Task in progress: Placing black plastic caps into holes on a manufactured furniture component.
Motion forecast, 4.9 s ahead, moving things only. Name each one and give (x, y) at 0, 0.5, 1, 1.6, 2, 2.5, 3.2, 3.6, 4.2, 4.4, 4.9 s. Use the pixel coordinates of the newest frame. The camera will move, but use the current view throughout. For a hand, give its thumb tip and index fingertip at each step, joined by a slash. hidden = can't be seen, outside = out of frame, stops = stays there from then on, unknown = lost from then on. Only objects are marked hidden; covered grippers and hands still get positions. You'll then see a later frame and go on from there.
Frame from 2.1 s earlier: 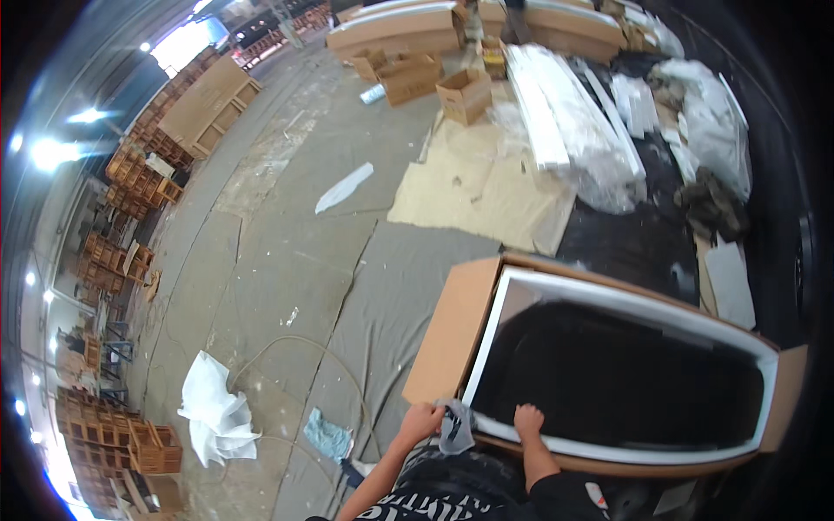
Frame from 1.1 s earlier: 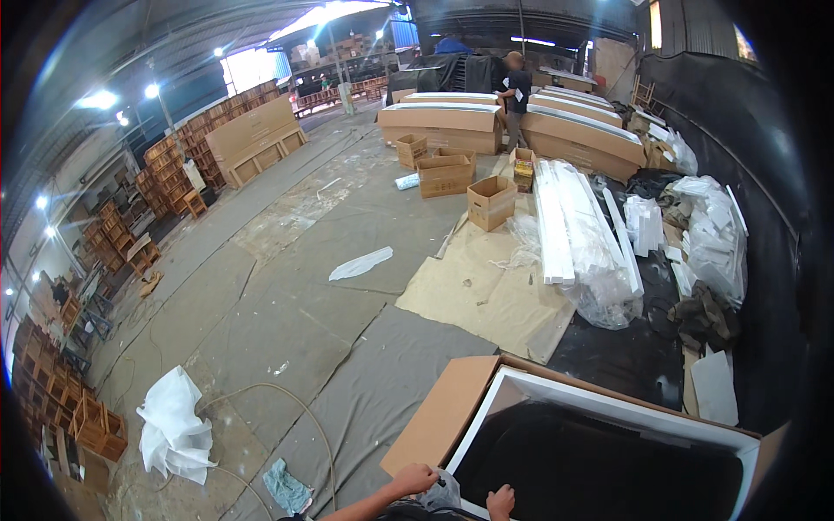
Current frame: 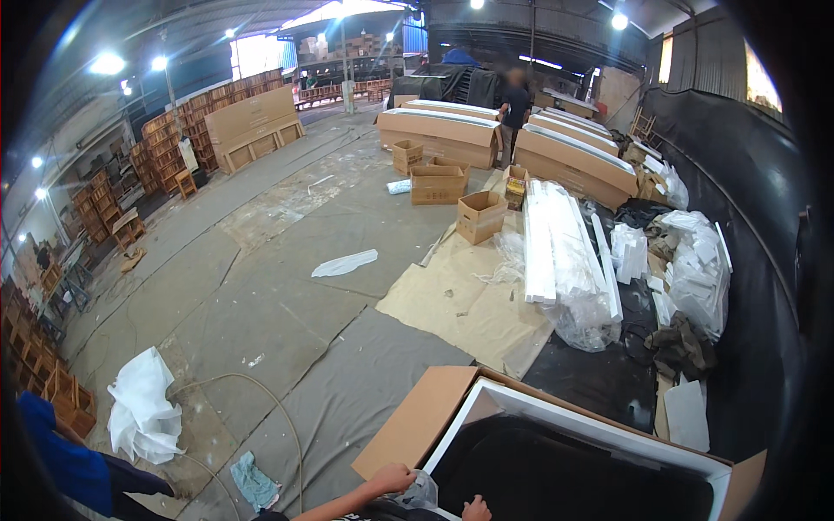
clear plastic bag of black caps: (418, 492) (421, 496) (415, 501) (417, 491) (414, 495) (414, 500) (412, 501) (412, 502) (418, 506) (421, 505) (444, 482)
left hand: (413, 475)/(404, 487) (416, 479)/(410, 491) (410, 485)/(404, 497) (411, 482)/(403, 495) (410, 485)/(402, 497) (411, 487)/(404, 499) (412, 487)/(407, 501) (411, 488)/(407, 503) (412, 489)/(409, 499) (413, 487)/(414, 500) (422, 490)/(420, 505)

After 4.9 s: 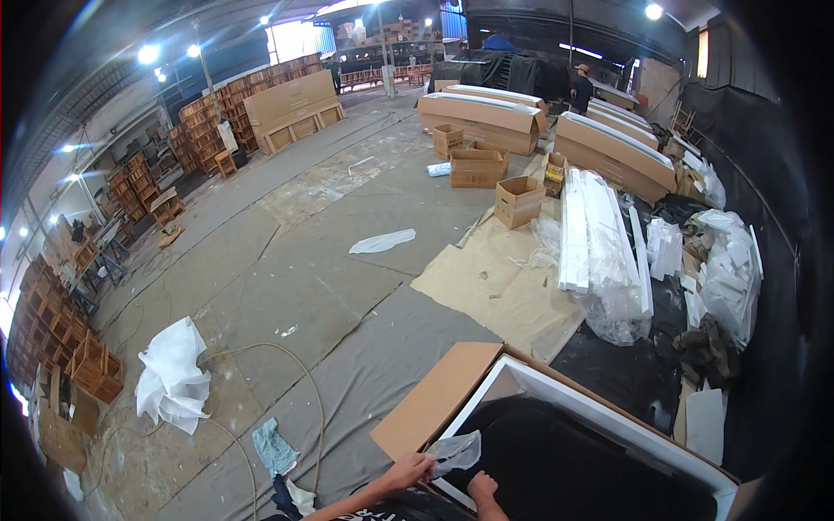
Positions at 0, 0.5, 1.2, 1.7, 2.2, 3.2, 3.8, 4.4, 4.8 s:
clear plastic bag of black caps: (455, 453) (440, 472) (423, 470) stops
left hand: (432, 458)/(428, 474) (419, 462)/(415, 475) (390, 464)/(392, 473) stops

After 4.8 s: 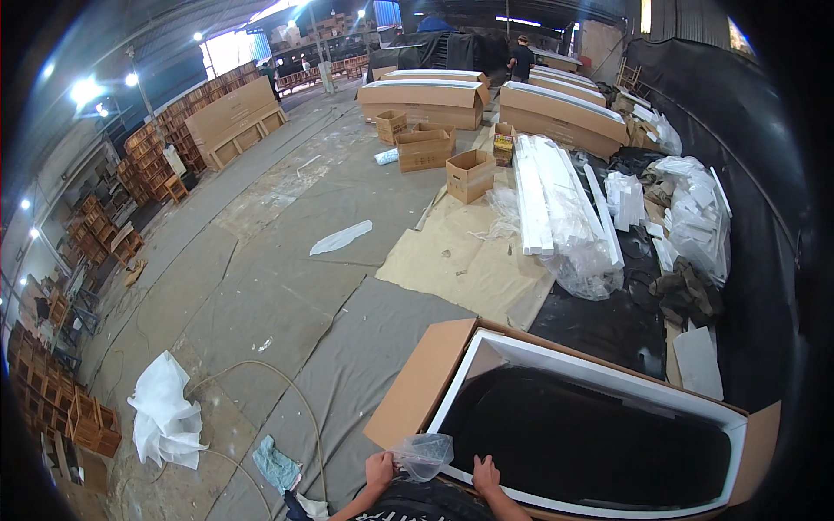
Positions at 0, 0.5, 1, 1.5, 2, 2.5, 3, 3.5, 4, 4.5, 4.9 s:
left hand: (389, 454)/(395, 463) (389, 453)/(395, 462) (389, 453)/(395, 462) (388, 455)/(393, 465) (386, 459)/(390, 467) (382, 460)/(387, 470) (397, 467)/(382, 466) (391, 462)/(387, 468) (409, 456)/(406, 456) (410, 445)/(409, 458) (419, 445)/(411, 459)
right hand: (477, 469)/(478, 457) (479, 473)/(480, 457) (476, 471)/(478, 462) (475, 458)/(476, 457) (474, 459)/(474, 461) (475, 460)/(475, 460) (469, 462)/(468, 463) (468, 463)/(470, 462) (441, 443)/(441, 440) (423, 456)/(422, 454) (423, 445)/(418, 445)

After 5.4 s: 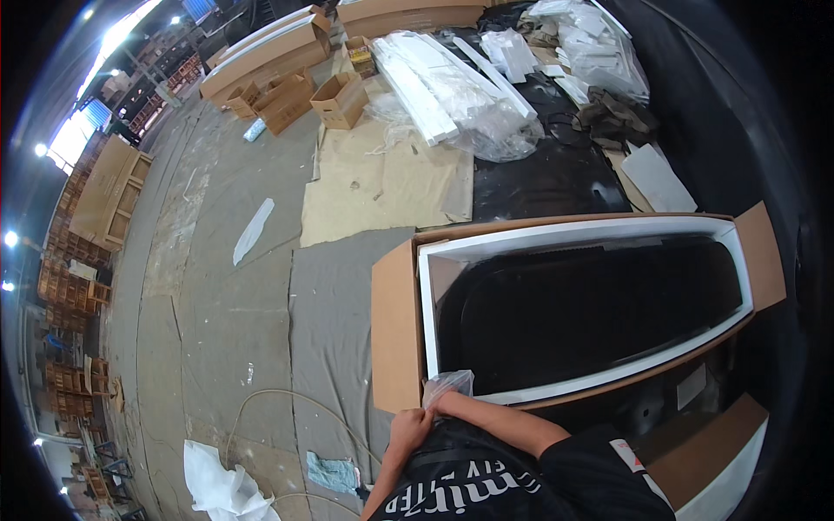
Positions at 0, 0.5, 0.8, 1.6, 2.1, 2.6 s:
left hand: (433, 410)/(425, 422) (436, 402)/(430, 416) (432, 396)/(429, 409) (418, 409)/(416, 414) (413, 373)/(412, 373) (414, 368)/(411, 372)
right hand: (425, 408)/(427, 402) (428, 399)/(432, 395) (446, 396)/(442, 393) (517, 296)/(518, 292) (518, 283)/(521, 278) (519, 284)/(519, 279)

